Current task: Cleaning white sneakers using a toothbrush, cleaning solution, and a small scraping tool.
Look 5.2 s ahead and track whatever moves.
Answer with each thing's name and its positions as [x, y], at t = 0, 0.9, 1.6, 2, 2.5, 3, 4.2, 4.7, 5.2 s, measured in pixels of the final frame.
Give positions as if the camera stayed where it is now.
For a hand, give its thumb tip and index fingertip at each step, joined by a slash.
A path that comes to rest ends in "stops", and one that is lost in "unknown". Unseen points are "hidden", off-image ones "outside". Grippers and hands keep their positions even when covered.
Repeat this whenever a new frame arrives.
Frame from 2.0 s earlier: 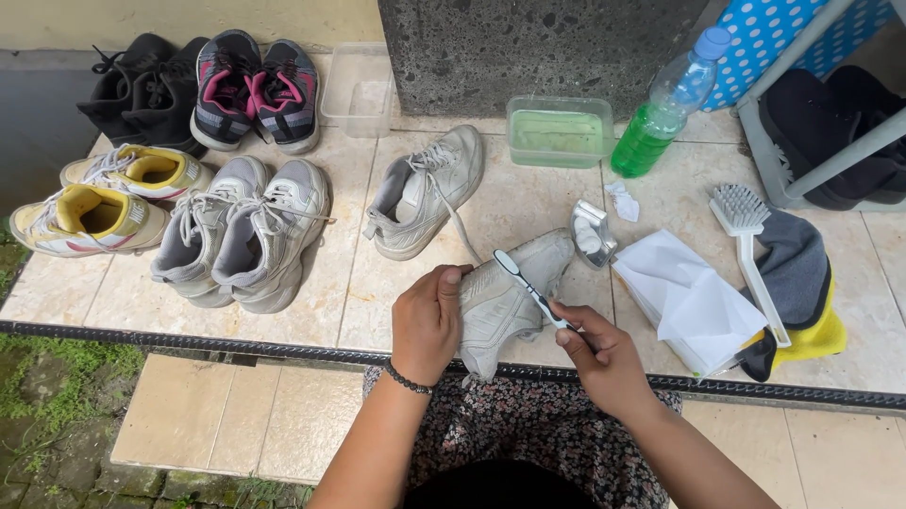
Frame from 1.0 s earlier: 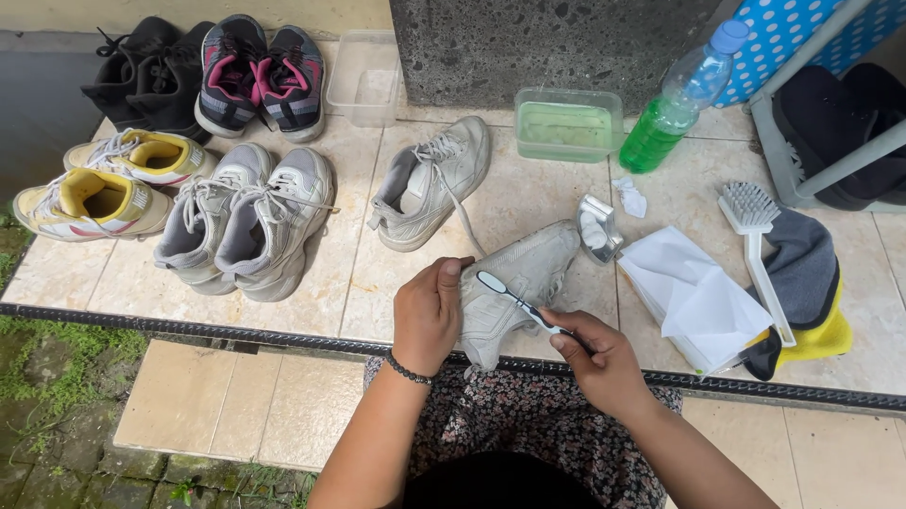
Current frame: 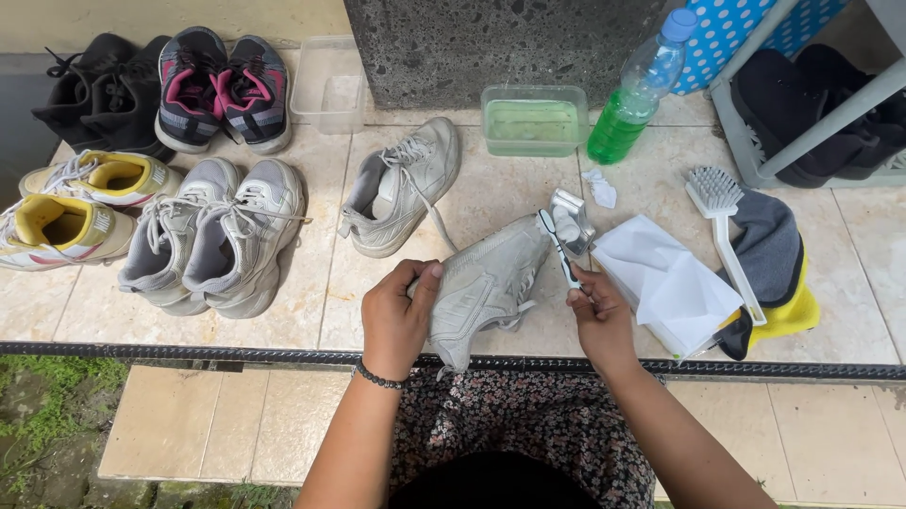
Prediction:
black and white toothbrush: [563, 259] [501, 338] [492, 353] [510, 325] [551, 281] [519, 280] [553, 246] [552, 251] [505, 286]
left hand: [435, 267]/[435, 276] [431, 260]/[428, 279] [432, 264]/[430, 284] [436, 265]/[438, 278] [437, 263]/[433, 269] [428, 267]/[422, 275] [428, 268]/[423, 278] [427, 267]/[422, 277] [412, 264]/[412, 273]
right hand: [577, 290]/[572, 266] [524, 366]/[512, 340] [520, 379]/[505, 358] [535, 353]/[522, 329] [567, 317]/[561, 294] [534, 307]/[528, 282] [565, 278]/[562, 256] [563, 287]/[559, 265] [520, 313]/[512, 288]

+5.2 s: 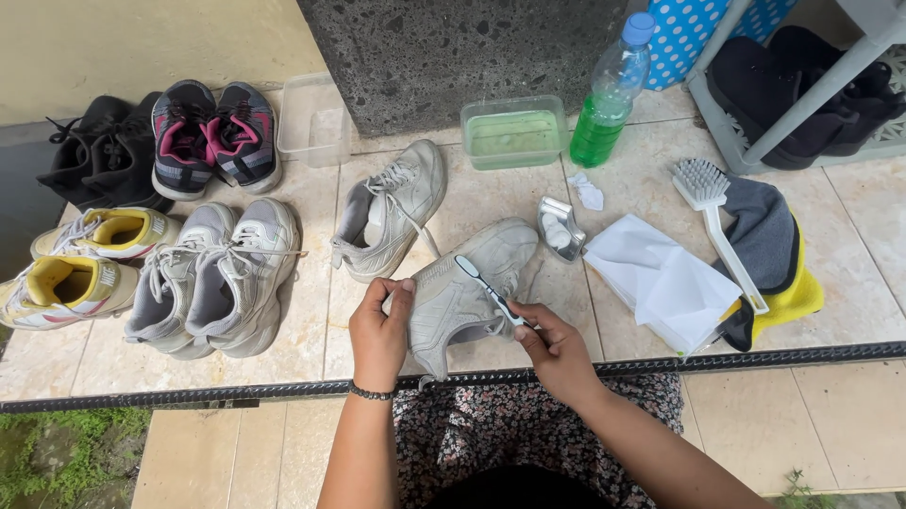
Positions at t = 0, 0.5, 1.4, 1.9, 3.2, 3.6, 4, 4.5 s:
black and white toothbrush: [498, 298] [491, 271] [510, 259] [514, 256] [519, 230] [484, 271] [486, 265] [529, 219]
left hand: [403, 286]/[405, 295] [473, 330]/[435, 275] [452, 333]/[432, 269] [461, 335]/[447, 290] [466, 335]/[450, 300] stops
right hand: [516, 324]/[505, 300] [508, 291]/[496, 274] [529, 283]/[518, 264] [531, 276]/[519, 258] [543, 250]/[528, 235] [520, 268]/[501, 255] [514, 275]/[495, 265] [558, 235]/[540, 224]

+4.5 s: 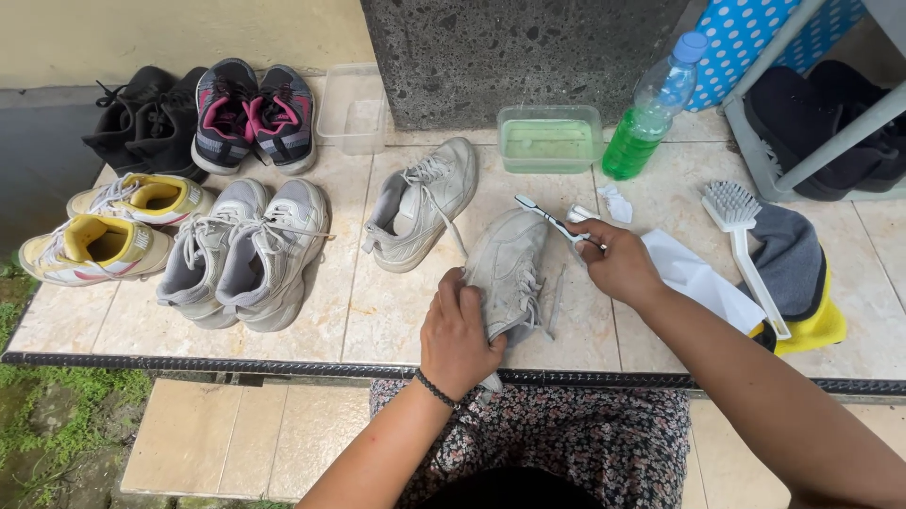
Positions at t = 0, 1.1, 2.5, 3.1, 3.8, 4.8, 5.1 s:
dirty white sneaker: [504, 281] [506, 284] [501, 284] [502, 282] [495, 278] [489, 277] [486, 277]
black and white toothbrush: [559, 226] [557, 233] [543, 241] [568, 234] [543, 264] [540, 259] [535, 246]
left hand: [491, 334]/[476, 301] [492, 335]/[477, 302] [489, 334]/[467, 300] [483, 331]/[462, 298] [475, 321]/[454, 288] [463, 313]/[451, 280] [453, 304]/[454, 274]
right hand: [587, 245]/[570, 232] [581, 260]/[565, 246] [567, 263]/[550, 248] [591, 257]/[578, 241] [558, 293]/[550, 271] [555, 283]/[545, 256] [548, 269]/[539, 244]

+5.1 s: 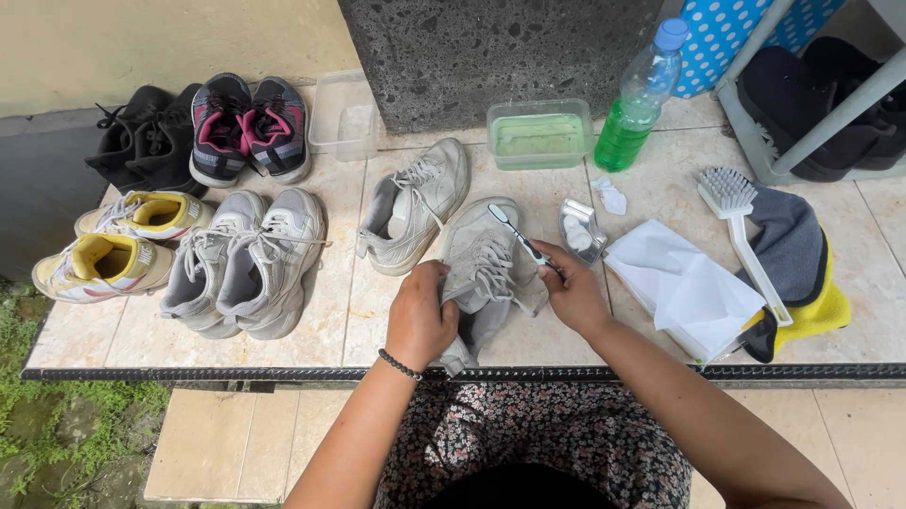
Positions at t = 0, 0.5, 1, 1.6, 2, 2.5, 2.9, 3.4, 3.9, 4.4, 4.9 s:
black and white toothbrush: [527, 242] [547, 252] [549, 269] [558, 267] [556, 266] [556, 265] [546, 267] [543, 258] [554, 274] [570, 257] [560, 240]
left hand: [447, 304]/[447, 274] [441, 284]/[452, 262] [463, 264]/[475, 251] [481, 276]/[498, 272] [501, 257]/[499, 241] [491, 242]/[491, 243] [489, 241]/[489, 243] [486, 238]/[489, 241] [486, 236]/[490, 239] [486, 241]/[489, 242] [490, 242]/[490, 245]
right hand: [541, 264]/[530, 240] [565, 275]/[553, 254] [571, 291]/[558, 271] [584, 285]/[568, 264] [582, 287]/[566, 267] [580, 289]/[565, 271] [568, 288]/[553, 272] [566, 283]/[553, 268] [577, 298]/[563, 281] [592, 284]/[581, 267] [588, 259]/[569, 244]

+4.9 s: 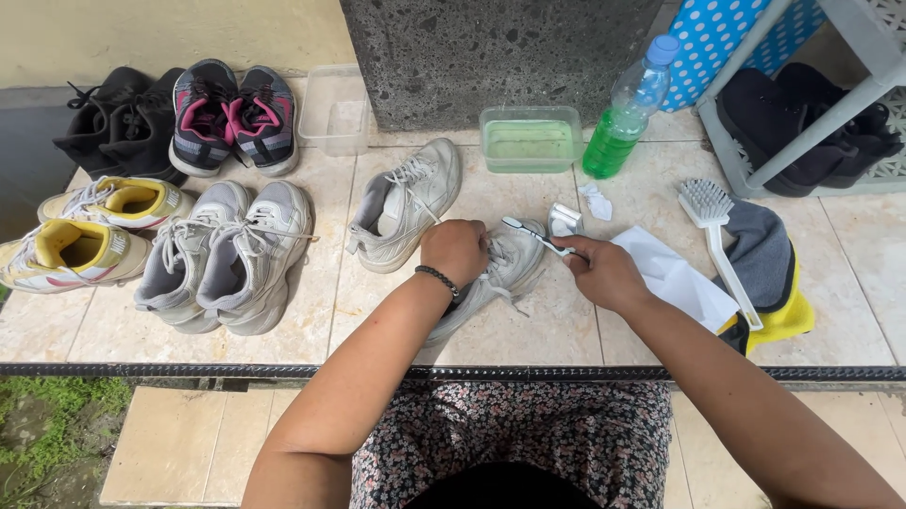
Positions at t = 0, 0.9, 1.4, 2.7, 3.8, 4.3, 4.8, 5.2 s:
black and white toothbrush: [548, 242] [548, 240] [548, 234] [547, 233] [547, 235] [543, 256] [538, 260] [525, 268]
right hand: [574, 261]/[556, 247] [576, 253]/[556, 240] [573, 245]/[555, 233] [576, 240]/[560, 235] [573, 247]/[560, 240] [565, 278]/[552, 259] [553, 293]/[547, 269] [538, 302]/[533, 277]

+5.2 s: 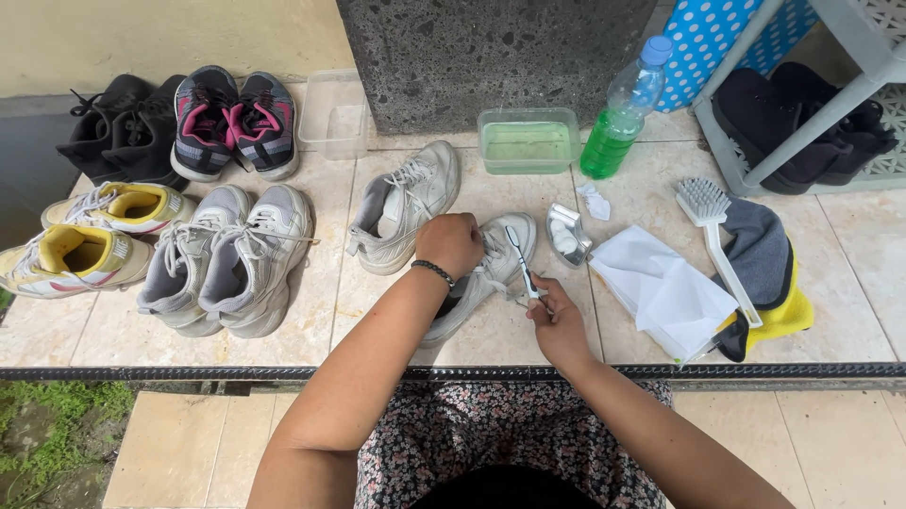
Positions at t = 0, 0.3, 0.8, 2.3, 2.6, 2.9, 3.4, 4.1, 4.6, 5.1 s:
black and white toothbrush: [524, 269] [527, 261] [519, 296] [527, 255] [524, 253] [548, 239] [545, 227] [545, 234] [544, 240] [525, 262]
left hand: [473, 235]/[472, 235] [472, 234]/[472, 234] [470, 231]/[471, 232] [470, 234]/[471, 235] [468, 234]/[468, 233] [468, 232]/[469, 233] [471, 233]/[469, 233] [450, 245]/[456, 238] [483, 265]/[480, 279] [484, 277]/[475, 296]
right hand: [538, 302]/[532, 278] [538, 295]/[536, 265] [525, 333]/[526, 297] [552, 278]/[531, 253] [545, 277]/[526, 253] [570, 265]/[554, 241] [567, 247]/[551, 228] [567, 260]/[555, 234] [566, 270]/[551, 241] [549, 282]/[531, 258]

